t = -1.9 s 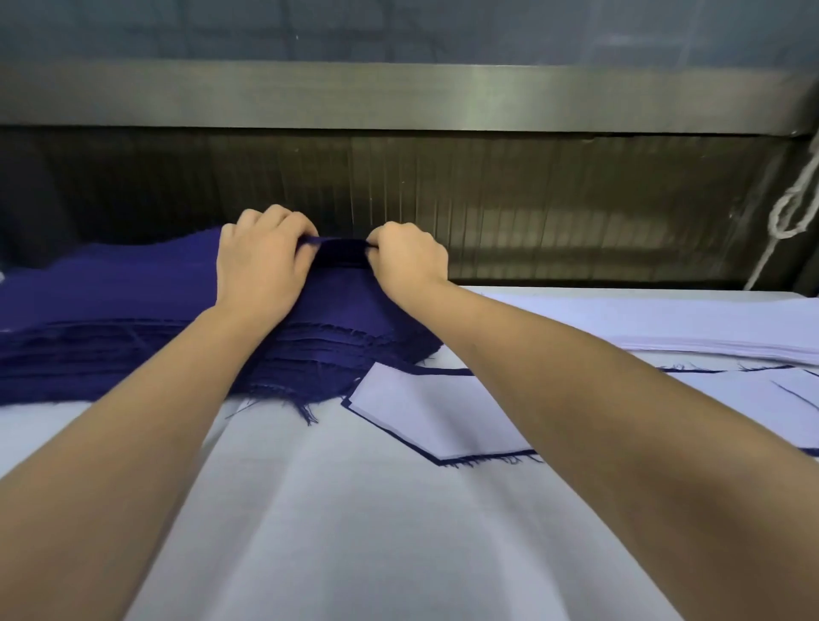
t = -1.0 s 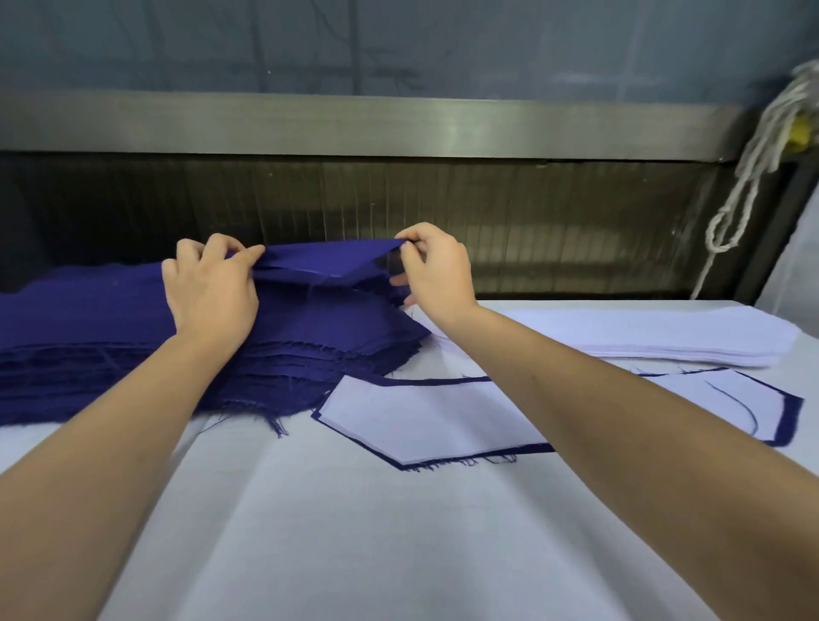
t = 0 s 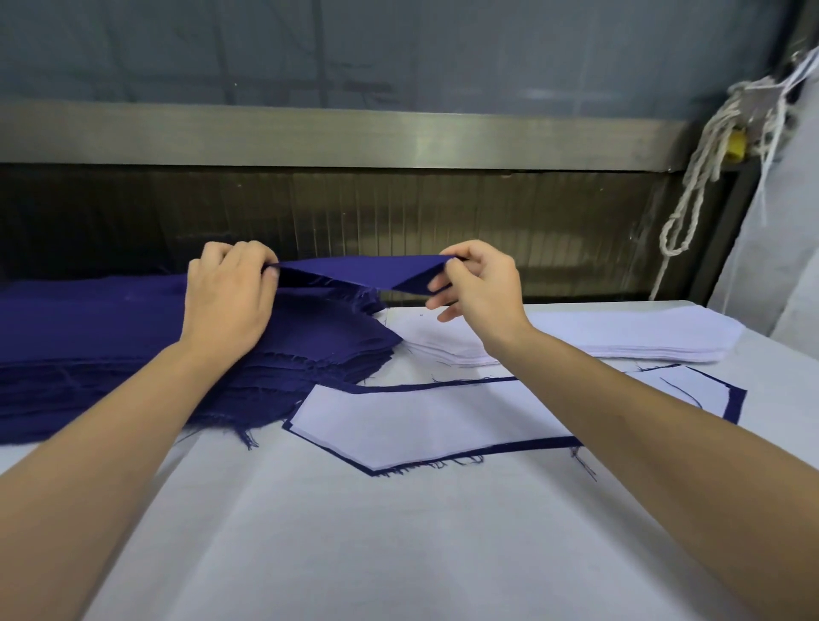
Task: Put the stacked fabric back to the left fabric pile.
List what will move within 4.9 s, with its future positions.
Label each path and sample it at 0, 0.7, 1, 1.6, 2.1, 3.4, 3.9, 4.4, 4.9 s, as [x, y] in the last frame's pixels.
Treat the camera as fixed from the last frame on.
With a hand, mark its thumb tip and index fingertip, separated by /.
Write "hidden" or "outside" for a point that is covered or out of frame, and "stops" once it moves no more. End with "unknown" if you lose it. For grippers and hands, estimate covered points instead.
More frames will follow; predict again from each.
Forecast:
dark blue fabric piece: [279, 271] [398, 323] [435, 352] [467, 381] [481, 371] [510, 405] [518, 414] stops
left hand: [268, 262]/[265, 258] [325, 314]/[330, 308] [328, 340]/[330, 339] [288, 367]/[298, 352] [299, 357]/[300, 347] [290, 390]/[310, 375] [285, 413]/[321, 395] [303, 409]/[313, 411] [363, 412]/[354, 390]
right hand: [459, 266]/[438, 261] [561, 322]/[566, 330] [617, 339]/[606, 335] [661, 365]/[634, 367] [677, 357]/[651, 348] [720, 363]/[685, 343] [731, 381]/[695, 361] [719, 384]/[692, 369] [681, 373]/[704, 354]

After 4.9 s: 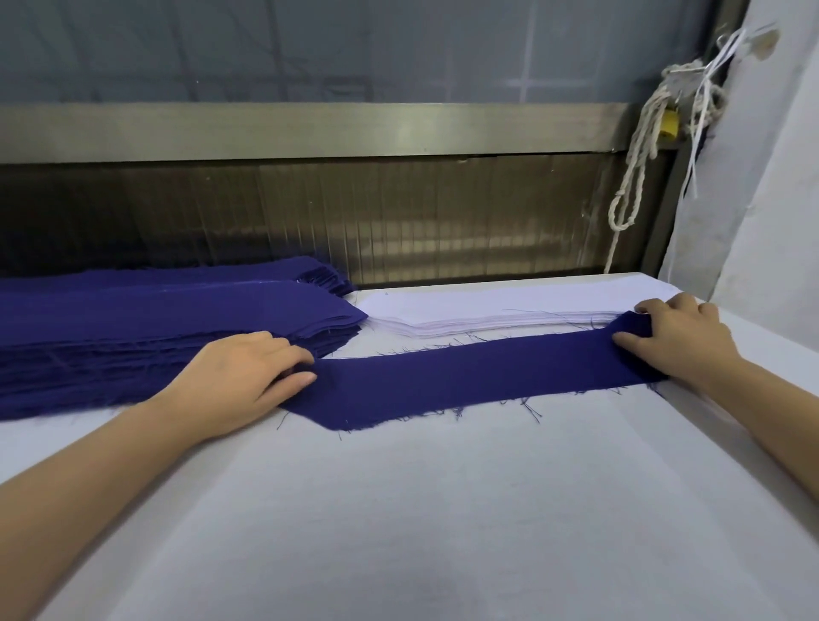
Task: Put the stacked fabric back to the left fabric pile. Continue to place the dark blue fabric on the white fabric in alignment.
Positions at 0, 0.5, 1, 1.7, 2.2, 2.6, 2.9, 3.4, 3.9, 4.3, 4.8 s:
dark blue fabric piece: [467, 374] [473, 381] [426, 323] [179, 299] [143, 303] [136, 306] [119, 310] stops
dark blue fabric piece: hidden hidden hidden [141, 263] [141, 263] [141, 263] [141, 263] [173, 262] [107, 261] [152, 249] [282, 273]
left hand: [321, 372]/[320, 360] [326, 388]/[326, 366] [265, 322]/[265, 322] outside/[9, 282] outside outside [55, 287]/[62, 254] [189, 266]/[191, 264] [211, 253]/[215, 243] [149, 256]/[163, 248] [211, 276]/[212, 272]
right hand: [619, 333]/[641, 316] [621, 335]/[630, 331] [595, 288]/[592, 289] [373, 279]/[376, 263] [323, 294]/[331, 264] [315, 275]/[320, 263] [307, 269]/[279, 263] [290, 264]/[286, 265] [273, 214]/[273, 222] [340, 210]/[332, 218] [468, 270]/[445, 270]

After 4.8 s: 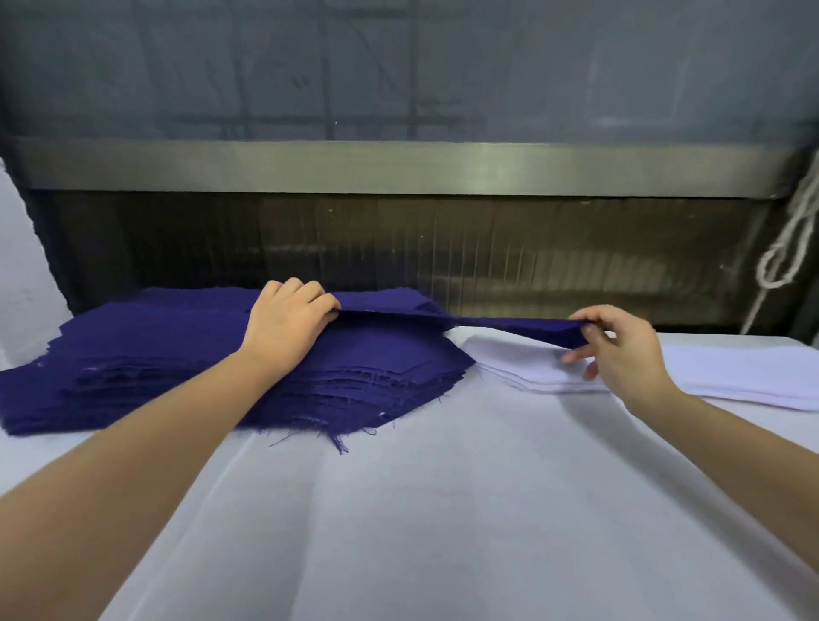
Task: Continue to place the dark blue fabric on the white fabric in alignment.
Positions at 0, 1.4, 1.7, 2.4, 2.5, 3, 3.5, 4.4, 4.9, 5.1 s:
dark blue fabric piece: [416, 321] [579, 444] [581, 450] [618, 464] [616, 462] [609, 475] stops
white fabric piece: [672, 365] [672, 365] [672, 365] [672, 365] [672, 365] [648, 363] [656, 363] [642, 361] [602, 370] [586, 399]
left hand: [330, 306]/[330, 302] [463, 422]/[474, 410] [469, 431]/[479, 403] [506, 436]/[501, 412] [507, 422]/[501, 408] [510, 419]/[510, 404] [512, 356]/[510, 309] [464, 330]/[473, 326] [437, 389]/[437, 362] [435, 409]/[438, 384]
right hand: [595, 325]/[571, 324] [738, 405]/[717, 393] [643, 408]/[645, 381] [657, 390]/[662, 370] [618, 384]/[610, 358] [554, 356]/[545, 360] [547, 338]/[544, 343] [606, 350]/[600, 347] [682, 382]/[680, 360] [725, 411]/[722, 377]

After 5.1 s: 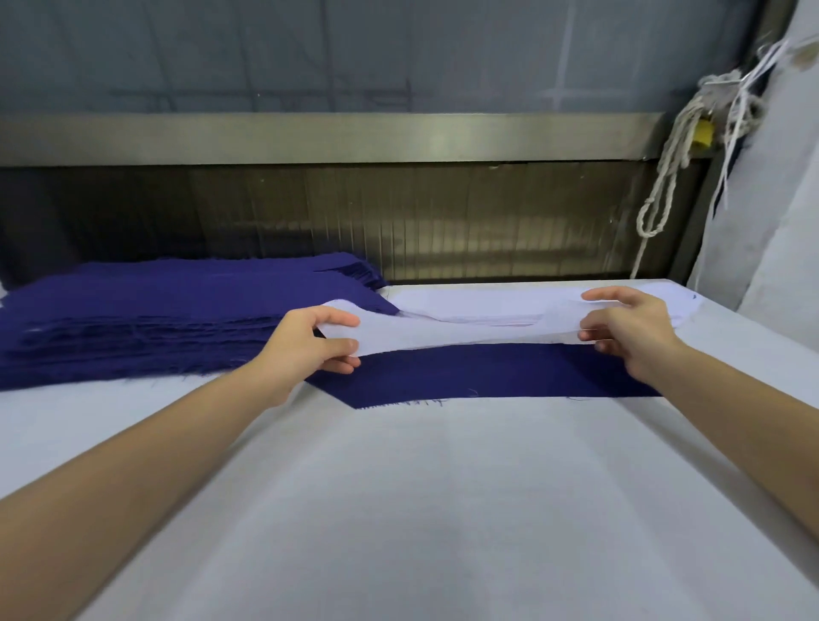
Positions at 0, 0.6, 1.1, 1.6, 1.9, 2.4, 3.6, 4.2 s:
white fabric piece: [486, 332] [490, 364] [490, 367] [490, 369] [492, 369] [491, 371] stops
left hand: [355, 344]/[358, 324] [356, 360]/[361, 358] [347, 363]/[356, 360] [351, 372]/[365, 360] [348, 367]/[358, 363] [337, 369]/[352, 370] [382, 309]/[398, 310] [419, 288]/[425, 262]
right hand: [587, 329]/[584, 302] [618, 345]/[606, 338] [622, 338]/[607, 342] [632, 349]/[613, 346] [635, 346]/[615, 346] [631, 348]/[613, 347] [470, 310]/[457, 310] [448, 289]/[455, 293]

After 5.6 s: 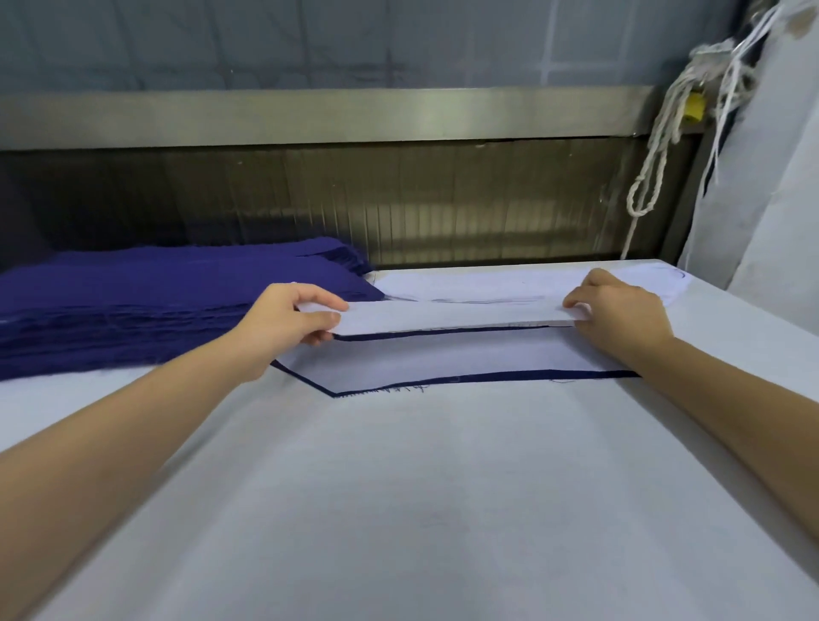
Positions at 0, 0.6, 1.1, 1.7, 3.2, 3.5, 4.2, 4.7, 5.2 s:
white fabric piece: [473, 315] [467, 345] [470, 347] [474, 349] [477, 351] [474, 368] stops
left hand: [336, 316]/[346, 308] [310, 339]/[321, 340] [305, 345]/[315, 343] [314, 357]/[323, 353] [314, 347]/[313, 352] [301, 318]/[307, 323] [266, 254]/[269, 255] [265, 254]/[274, 262] [262, 242]/[266, 247]
right hand: [579, 310]/[568, 302] [617, 321]/[599, 326] [603, 323]/[594, 322] [617, 324]/[598, 324] [614, 325]/[614, 335] [558, 311]/[553, 321] [339, 246]/[317, 232] [311, 244]/[308, 243] [299, 205]/[297, 210]

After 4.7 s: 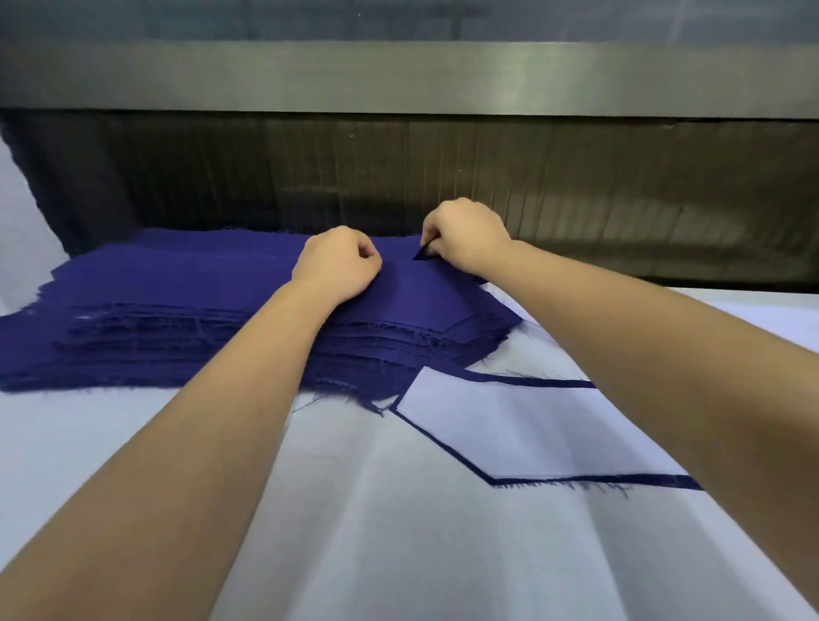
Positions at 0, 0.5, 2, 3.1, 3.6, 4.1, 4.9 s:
dark blue fabric piece: [282, 243] [279, 239] [631, 342] [811, 498] outside outside [788, 488]
left hand: [374, 253]/[383, 262] [374, 237]/[375, 243] [446, 314]/[468, 295] [459, 411]/[455, 413] [485, 424]/[475, 433] [452, 430]/[471, 437] [450, 401]/[480, 359]
right hand: [426, 243]/[421, 241] [421, 193]/[415, 199] outside/[816, 349] outside outside outside outside

